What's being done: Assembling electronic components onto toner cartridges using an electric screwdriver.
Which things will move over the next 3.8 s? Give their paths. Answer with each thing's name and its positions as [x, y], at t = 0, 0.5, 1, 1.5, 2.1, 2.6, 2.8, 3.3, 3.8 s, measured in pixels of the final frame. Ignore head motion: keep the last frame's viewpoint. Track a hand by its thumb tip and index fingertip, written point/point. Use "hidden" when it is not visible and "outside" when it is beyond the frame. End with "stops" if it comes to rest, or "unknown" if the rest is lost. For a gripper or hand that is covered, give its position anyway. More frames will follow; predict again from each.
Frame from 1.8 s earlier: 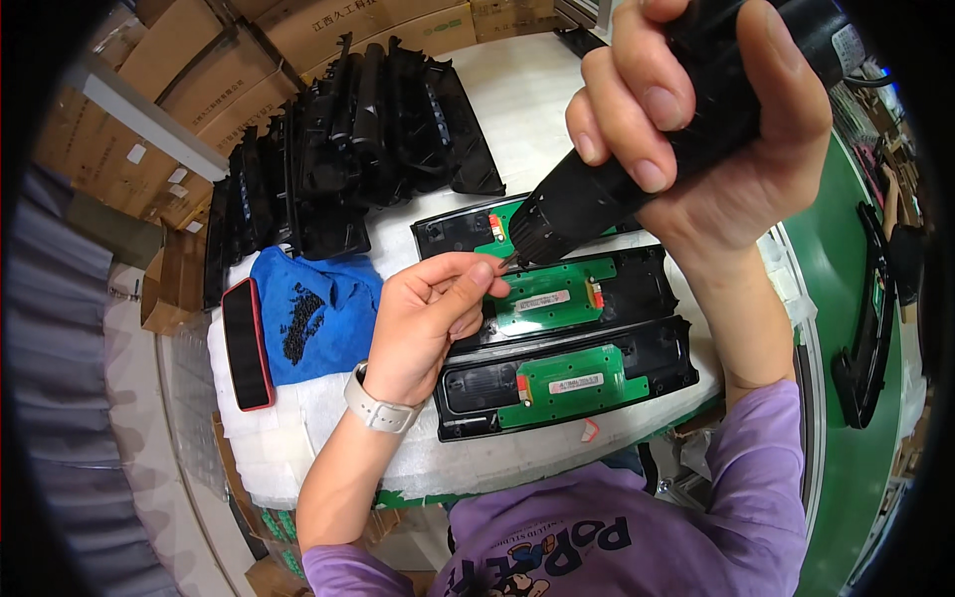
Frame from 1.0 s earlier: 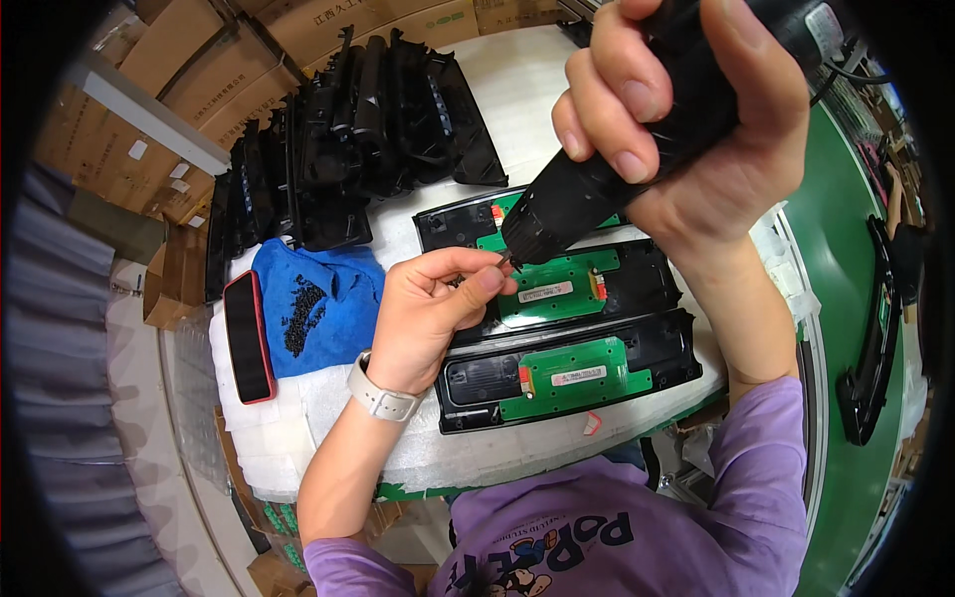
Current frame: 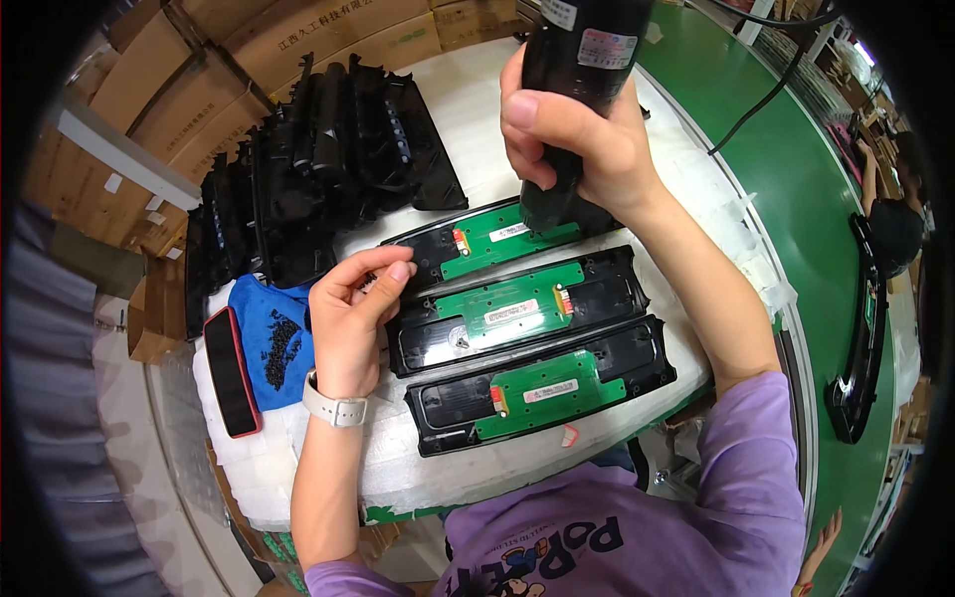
black electric screwdriver: [571, 90] [548, 100] [634, 136] [600, 97] [569, 67] [566, 71] [637, 121] [654, 139] [638, 141]
handful of small black screws: [416, 318] [418, 316] [421, 313] [393, 308] hidden hidden hidden hidden hidden
left hand: [406, 268]/[408, 252] [400, 262]/[408, 247] [466, 308]/[469, 285] [412, 275]/[425, 264] [378, 256]/[409, 261] [413, 279]/[423, 262] [428, 281]/[439, 261] [440, 287]/[454, 271] [439, 286]/[453, 273]
right hand: [507, 104]/[521, 127] [478, 147]/[505, 154] [681, 27]/[619, 18] [570, 26]/[539, 48] [507, 67]/[529, 97] [503, 87]/[524, 108] [651, 58]/[580, 64] [692, 52]/[580, 42] [691, 56]/[585, 46]

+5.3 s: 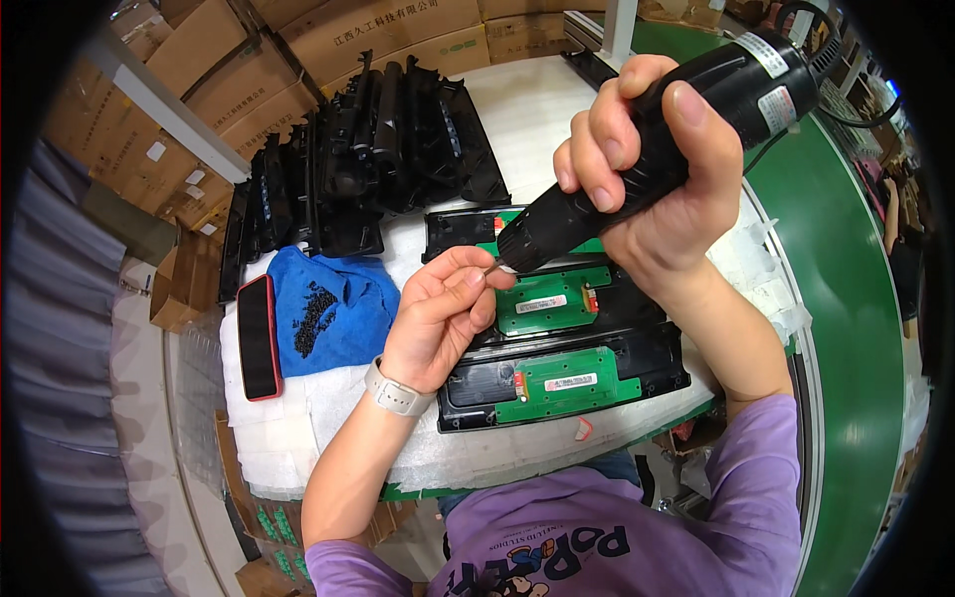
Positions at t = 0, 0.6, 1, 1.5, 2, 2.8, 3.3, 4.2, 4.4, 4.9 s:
black electric screwdriver: [654, 149] [647, 145] [719, 154] [695, 166] [677, 181] [736, 203] [730, 213] [658, 155] [617, 137] [648, 163]
left hand: [475, 269]/[487, 255] [483, 258]/[501, 260] [464, 264]/[483, 246] [471, 306]/[492, 274] [475, 299]/[496, 275] [535, 283]/[545, 286] [537, 291]/[546, 300] [501, 265]/[514, 257] [513, 267]/[524, 266] [526, 274]/[527, 271]
right hand: [696, 85]/[620, 72] [680, 48]/[632, 62] [680, 152]/[655, 129] [641, 190]/[636, 155] [576, 218]/[600, 191] [825, 166]/[758, 121] [817, 182]/[741, 136] [622, 140]/[602, 139] [565, 145]/[570, 151] [596, 165]/[584, 164]

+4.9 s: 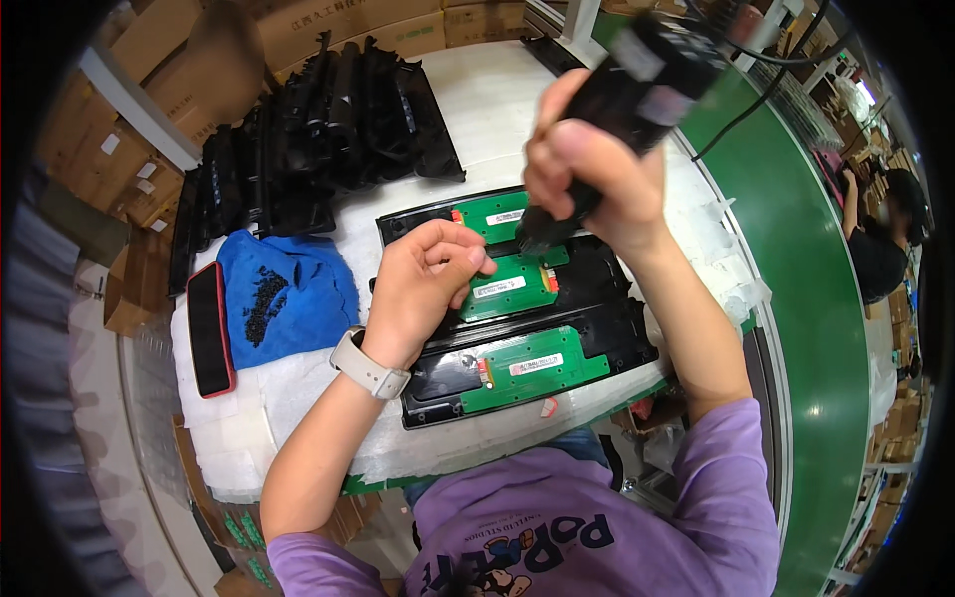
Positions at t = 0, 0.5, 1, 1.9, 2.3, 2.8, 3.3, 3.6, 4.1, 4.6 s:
black electric screwdriver: [615, 127] [668, 162] [663, 167] [591, 125] [648, 134] [656, 187] [687, 170] [703, 167] [704, 168] [690, 167]
handful of small black screws: hidden hidden hidden hidden hidden [476, 282] [499, 265] hidden hidden hidden
left hand: [482, 248]/[484, 245] [496, 271]/[495, 263] [500, 285]/[501, 279] [457, 235]/[467, 234] [458, 228]/[478, 254] [452, 223]/[500, 237] [481, 244]/[513, 257] [492, 255]/[506, 254] [505, 287]/[504, 274] [495, 274]/[497, 274]
right hand: [563, 127]/[548, 128] [747, 99]/[696, 85] [743, 104]/[686, 84] [527, 148]/[534, 150] [586, 149]/[564, 139] [689, 172]/[633, 133] [755, 124]/[707, 93] [784, 132]/[715, 87] [769, 131]/[698, 100] [760, 123]/[695, 96]

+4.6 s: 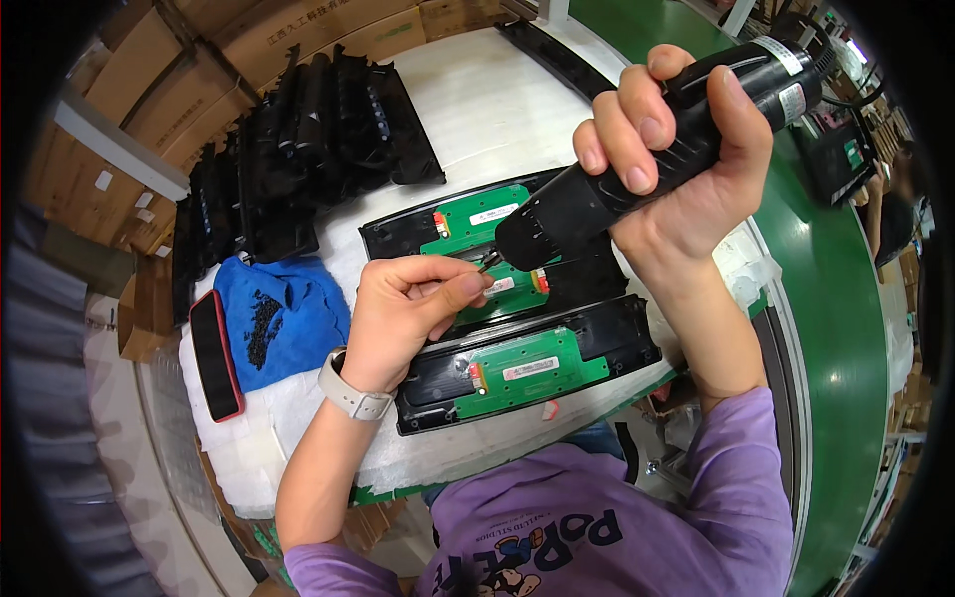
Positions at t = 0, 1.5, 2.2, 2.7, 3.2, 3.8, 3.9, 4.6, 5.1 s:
black electric screwdriver: [668, 149] [613, 81] [621, 203] [682, 171] [696, 167] [654, 112] [654, 105] [610, 92] [646, 88]
handful of small black screws: hidden hidden [421, 274] [482, 270] hidden hidden hidden hidden hidden
left hand: [478, 280]/[482, 279] [348, 217]/[366, 212] [381, 232]/[415, 232] [469, 262]/[484, 263] [471, 272]/[482, 268] [451, 256]/[466, 243] [435, 246]/[452, 230] [370, 212]/[401, 230] [385, 236]/[394, 227]
right hand: [747, 88]/[664, 64] [551, 107]/[560, 115] [711, 207]/[580, 148] [785, 141]/[679, 86] [813, 144]/[718, 94] [657, 62]/[596, 65] [625, 68]/[582, 73] [552, 106]/[565, 131] [589, 108]/[573, 104]

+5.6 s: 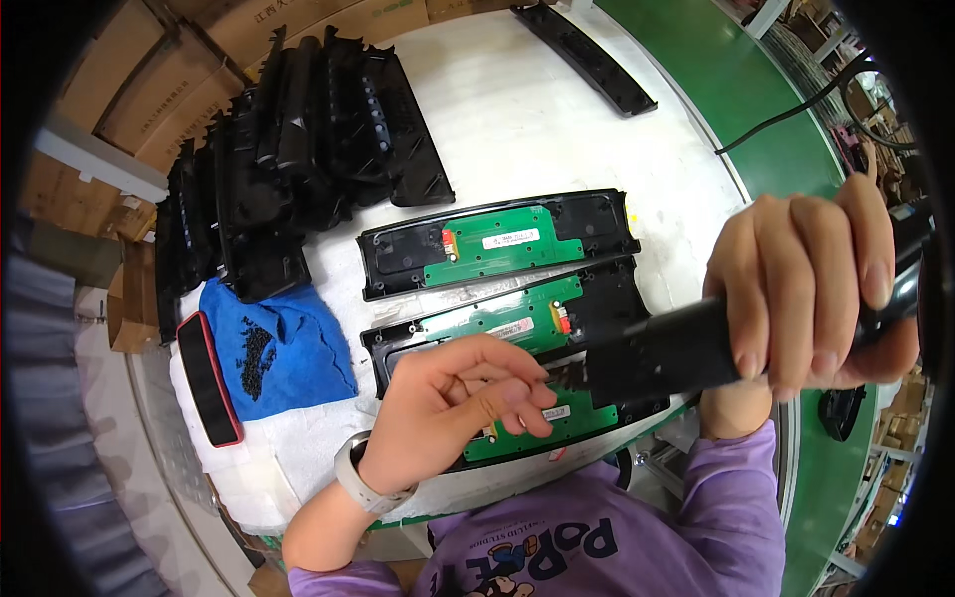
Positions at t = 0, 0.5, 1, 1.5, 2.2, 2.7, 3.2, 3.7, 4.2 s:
black electric screwdriver: [761, 331] [727, 351] [738, 290] [714, 299] [747, 337] [731, 318] [712, 342] [697, 342] [623, 302]
left hand: [519, 386]/[538, 377] [525, 407]/[531, 393] [453, 308]/[452, 280] [389, 271]/[408, 257] [456, 313]/[454, 293] [503, 362]/[498, 350] [423, 352]/[420, 338] [426, 358]/[431, 347] [430, 357]/[433, 347]
right hand: [898, 355]/[874, 280] [857, 410]/[836, 329] [833, 310]/[706, 199] [660, 384]/[625, 261] [876, 351]/[818, 256] [866, 301]/[804, 246] [676, 388]/[610, 282] [593, 399]/[569, 299] [475, 383]/[499, 312]

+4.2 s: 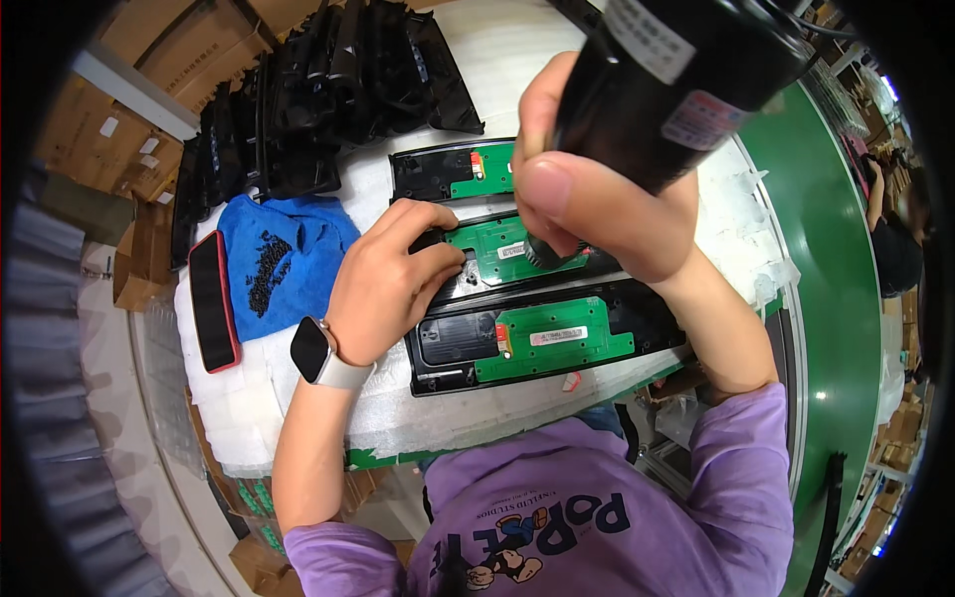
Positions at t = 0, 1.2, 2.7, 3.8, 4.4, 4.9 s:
black electric screwdriver: [642, 112] [716, 133] [767, 185] [590, 109] [547, 140] [779, 194]
left hand: [449, 269]/[454, 255] [449, 254]/[442, 248] [481, 269]/[486, 249] [272, 263]/[263, 264] [293, 234]/[310, 229] [449, 254]/[466, 261]
right hand: [519, 171]/[537, 141] [635, 174]/[607, 116] [869, 195]/[775, 101] [474, 169]/[488, 139] [418, 262]/[435, 220] [890, 193]/[796, 85]

